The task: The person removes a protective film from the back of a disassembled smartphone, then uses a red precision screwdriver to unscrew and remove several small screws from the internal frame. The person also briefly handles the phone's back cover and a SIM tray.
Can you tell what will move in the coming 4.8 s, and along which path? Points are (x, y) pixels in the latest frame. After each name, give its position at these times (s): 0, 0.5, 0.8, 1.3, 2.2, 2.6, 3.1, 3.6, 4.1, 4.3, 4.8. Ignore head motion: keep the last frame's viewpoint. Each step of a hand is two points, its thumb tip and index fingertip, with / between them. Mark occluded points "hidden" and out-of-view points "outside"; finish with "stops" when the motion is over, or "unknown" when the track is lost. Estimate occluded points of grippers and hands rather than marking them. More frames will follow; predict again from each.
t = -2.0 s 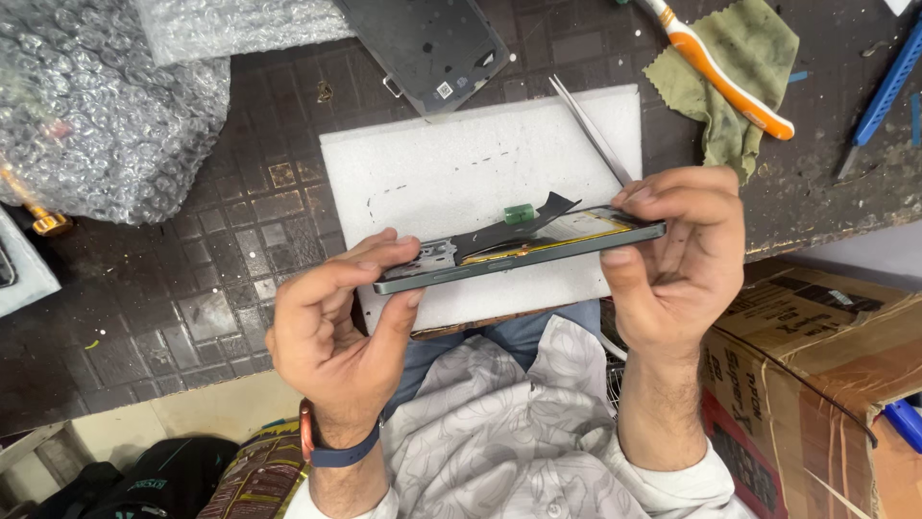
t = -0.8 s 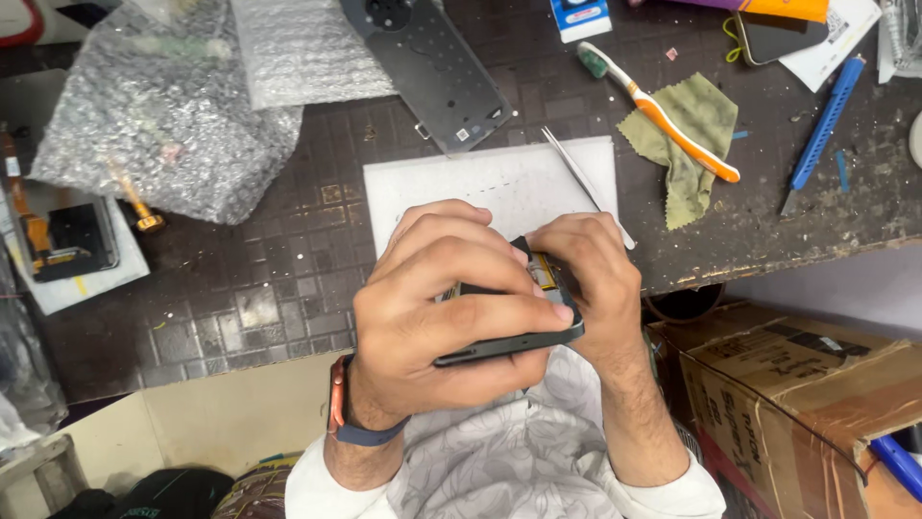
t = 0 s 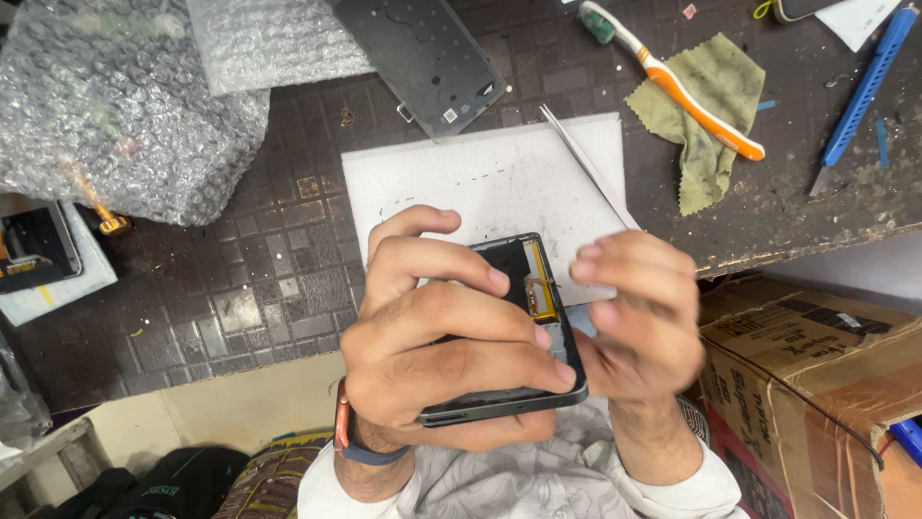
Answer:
disassembled smartphone: (504, 332) (506, 329) (507, 332) (531, 324) (514, 297) (489, 284) stops
left hand: (579, 418)/(560, 375) (582, 426)/(568, 377) (583, 434)/(564, 382) (558, 360)/(526, 314) (462, 329)/(404, 310) (469, 306)/(398, 289) (480, 310)/(416, 279) (474, 301)/(404, 259) (473, 306)/(400, 259) (476, 307)/(403, 256) (481, 305)/(422, 276)
right hand: (533, 328)/(593, 300) (575, 391)/(620, 375) (589, 380)/(619, 371) (566, 387)/(609, 325) (560, 283)/(599, 256) (535, 296)/(570, 268) (537, 292)/(568, 273) (501, 304)/(488, 297) (492, 304)/(485, 300) (502, 303)/(497, 301) (509, 303)/(506, 306)

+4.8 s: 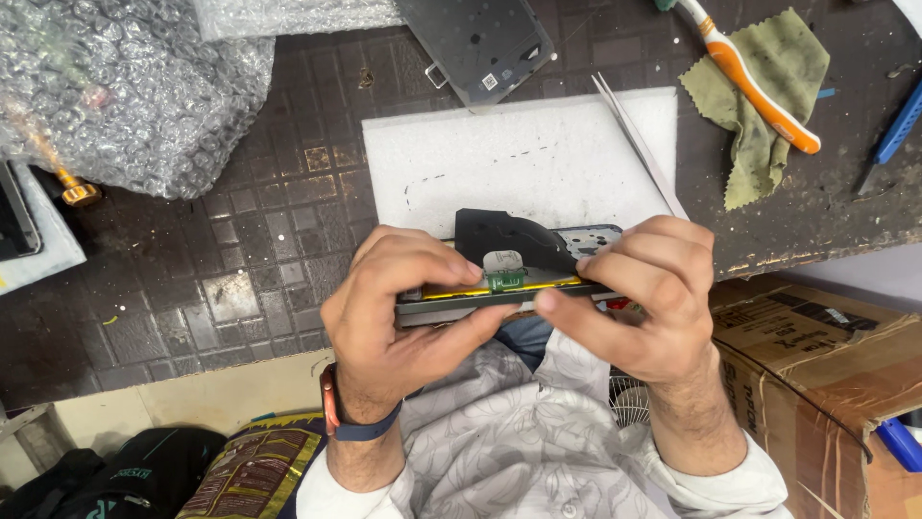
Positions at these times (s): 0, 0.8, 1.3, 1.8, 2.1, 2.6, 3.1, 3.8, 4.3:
disassembled smartphone: (516, 270) (527, 278) (517, 273) (519, 258) (509, 249) (506, 251) (506, 254) (522, 230) (539, 244)
left hand: (511, 299)/(452, 266) (525, 340)/(474, 352) (523, 336)/(466, 353) (490, 279)/(443, 256) (479, 266)/(428, 243) (481, 268)/(427, 247) (492, 280)/(433, 257) (439, 277)/(412, 243) (436, 300)/(441, 282)
right hand: (535, 296)/(539, 301) (550, 322)/(565, 334) (536, 304)/(559, 320) (561, 265)/(575, 251) (544, 252)/(578, 225) (543, 258)/(576, 225) (561, 256)/(584, 220) (593, 226)/(612, 188) (625, 252)/(628, 262)

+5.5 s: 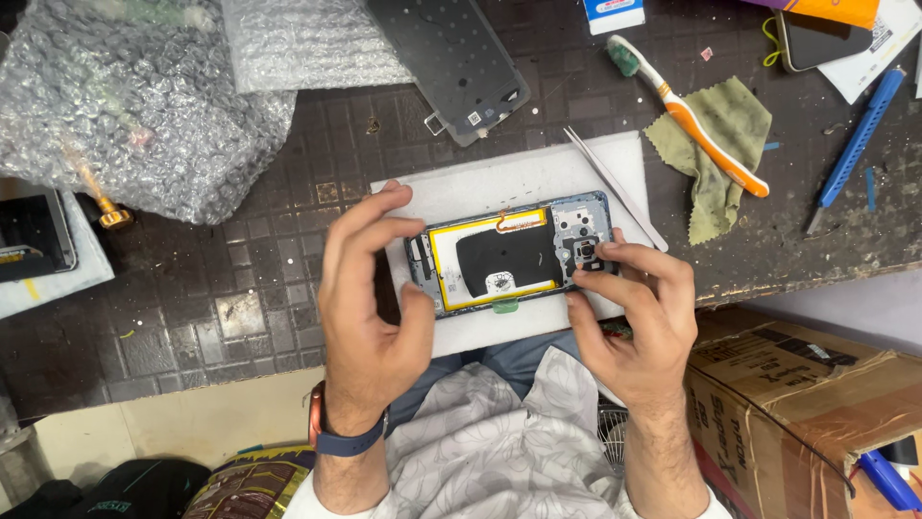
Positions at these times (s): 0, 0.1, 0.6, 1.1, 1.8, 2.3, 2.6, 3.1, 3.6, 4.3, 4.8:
dark phone back cover: (447, 52) (447, 52) (447, 52) (447, 52) (447, 52) (447, 52) (447, 52) (446, 28) outside outside outside
left hand: (399, 289)/(415, 224) (442, 279)/(450, 207) (520, 299)/(512, 227) (513, 315)/(475, 225) (410, 346)/(368, 323) (366, 317)/(351, 304) (357, 328)/(335, 305) (304, 365)/(281, 314) outside outside outside
right hand: (572, 288)/(584, 275) (573, 288)/(582, 275) (572, 285)/(580, 276) (572, 286)/(581, 275) (564, 289)/(579, 281) (562, 298)/(580, 290) (583, 319)/(605, 301) (454, 143)/(495, 16) (531, 7)/outside outside outside

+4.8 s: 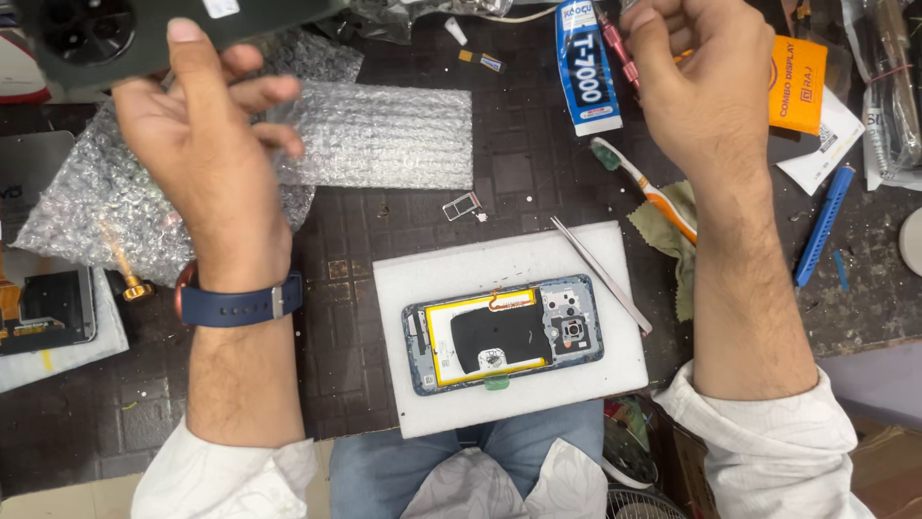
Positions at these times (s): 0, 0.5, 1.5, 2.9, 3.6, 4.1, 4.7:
dark phone back cover: (166, 22) (183, 20) (230, 105) (230, 105) (159, 113) (182, 128) (206, 145)
red precision screwdriver: (618, 49) (618, 49) (618, 67) (607, 76) (564, 99) (540, 102) (512, 98)
small rectangular bubble wrap sleeve: (375, 137) (375, 137) (386, 86) (271, 97) (271, 99) (164, 105) (288, 124)
large crumpled bubble wrap: (130, 202) (130, 202) (130, 202) (130, 202) (121, 216) (75, 212) (174, 213)
left hand: (184, 38)/(199, 46) (193, 79)/(167, 58) (384, 104)/(372, 82) (305, 120)/(278, 90) (271, 128)/(232, 89) (110, 93)/(102, 124) (329, 149)/(266, 85)
right hand: (650, 11)/(629, 25) (861, 20)/(832, 54) (638, 94)/(654, 84) (644, 76)/(666, 85) (638, 86)/(673, 49) (637, 92)/(665, 52) (622, 107)/(644, 65)

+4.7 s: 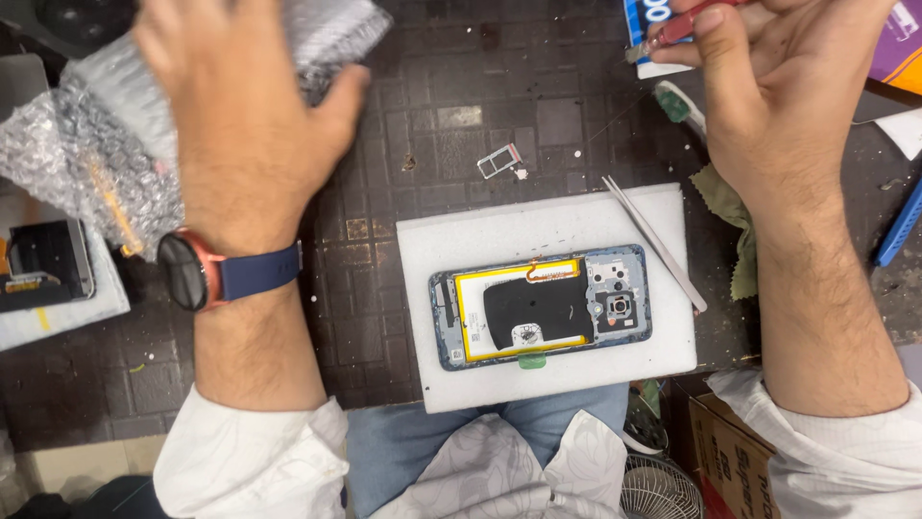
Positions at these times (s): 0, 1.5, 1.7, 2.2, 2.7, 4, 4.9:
red precision screwdriver: (689, 24) (647, 50) (643, 51) (674, 180) (705, 305) (707, 325) (691, 342)
small rectangular bubble wrap sleeve: (295, 40) (258, 121) stops
left hand: (345, 75)/outside (417, 103)/(418, 66) (420, 104)/(421, 67) (437, 109)/(428, 67) (574, 271)/(565, 225) (575, 278)/(573, 229) (572, 279)/(571, 227)
right hand: (722, 40)/outside (687, 38)/(690, 19) (686, 39)/(689, 23) outside (655, 304)/(774, 272) (656, 314)/(771, 310) (632, 320)/(733, 323)

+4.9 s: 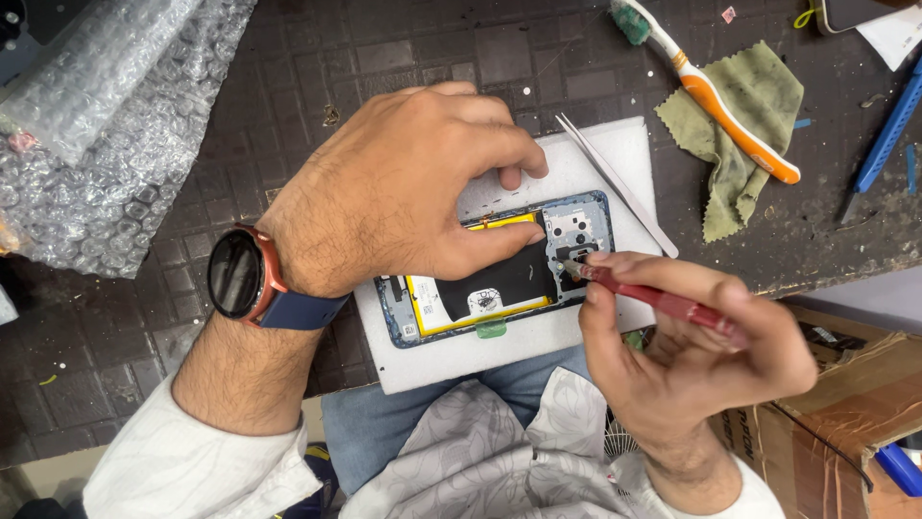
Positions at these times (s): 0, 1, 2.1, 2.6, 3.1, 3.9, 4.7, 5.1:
red precision screwdriver: (663, 300) (611, 263) (582, 261) (609, 257) (710, 301) (685, 299) (589, 309) (607, 313)
right hand: (598, 276)/(709, 277) (624, 286)/(670, 250) (601, 288)/(651, 248) (588, 286)/(583, 235) (653, 296)/(793, 279) (629, 293)/(758, 272) (600, 364)/(628, 326) (609, 356)/(653, 310)

